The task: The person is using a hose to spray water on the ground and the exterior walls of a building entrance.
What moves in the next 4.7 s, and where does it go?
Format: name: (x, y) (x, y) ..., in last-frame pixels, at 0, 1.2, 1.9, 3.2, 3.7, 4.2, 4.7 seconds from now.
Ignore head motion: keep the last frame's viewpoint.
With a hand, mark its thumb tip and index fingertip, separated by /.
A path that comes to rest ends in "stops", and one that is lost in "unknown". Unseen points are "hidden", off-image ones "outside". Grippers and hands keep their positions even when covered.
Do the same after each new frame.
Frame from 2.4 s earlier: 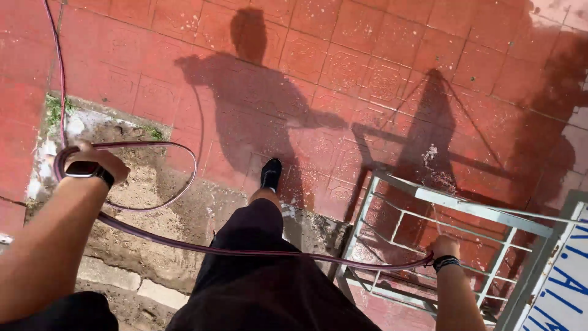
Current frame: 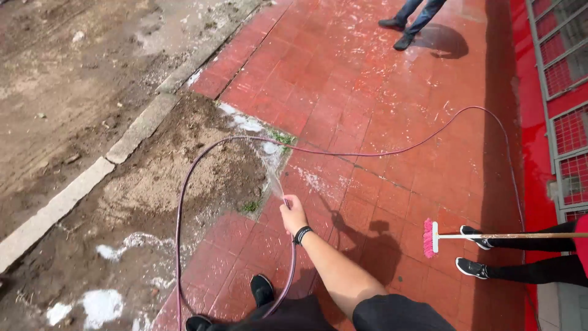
purple striped garden hose: (191, 171) outside outside outside outside outside outside
left hand: (176, 313)/(168, 321) outside outside outside outside outside outside
right hand: (284, 207)/(284, 200) (251, 298)/(248, 297) (254, 284)/(252, 281) outside/(266, 326) outside outside outside

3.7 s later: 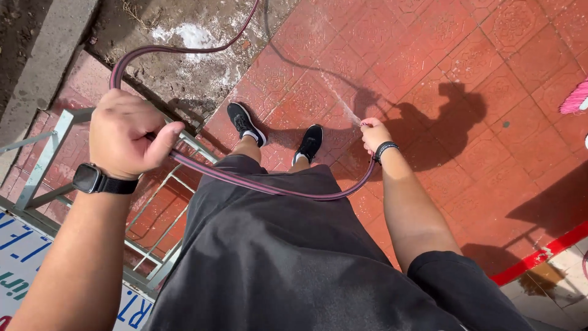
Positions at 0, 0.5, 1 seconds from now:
purple striped garden hose: (266, 189) (272, 209) (273, 227)
left hand: (179, 122)/(154, 140) (220, 151)/(176, 162) (238, 185)/(196, 190)
right hand: (365, 128)/(360, 125) (355, 144)/(351, 143) (334, 144)/(331, 142)

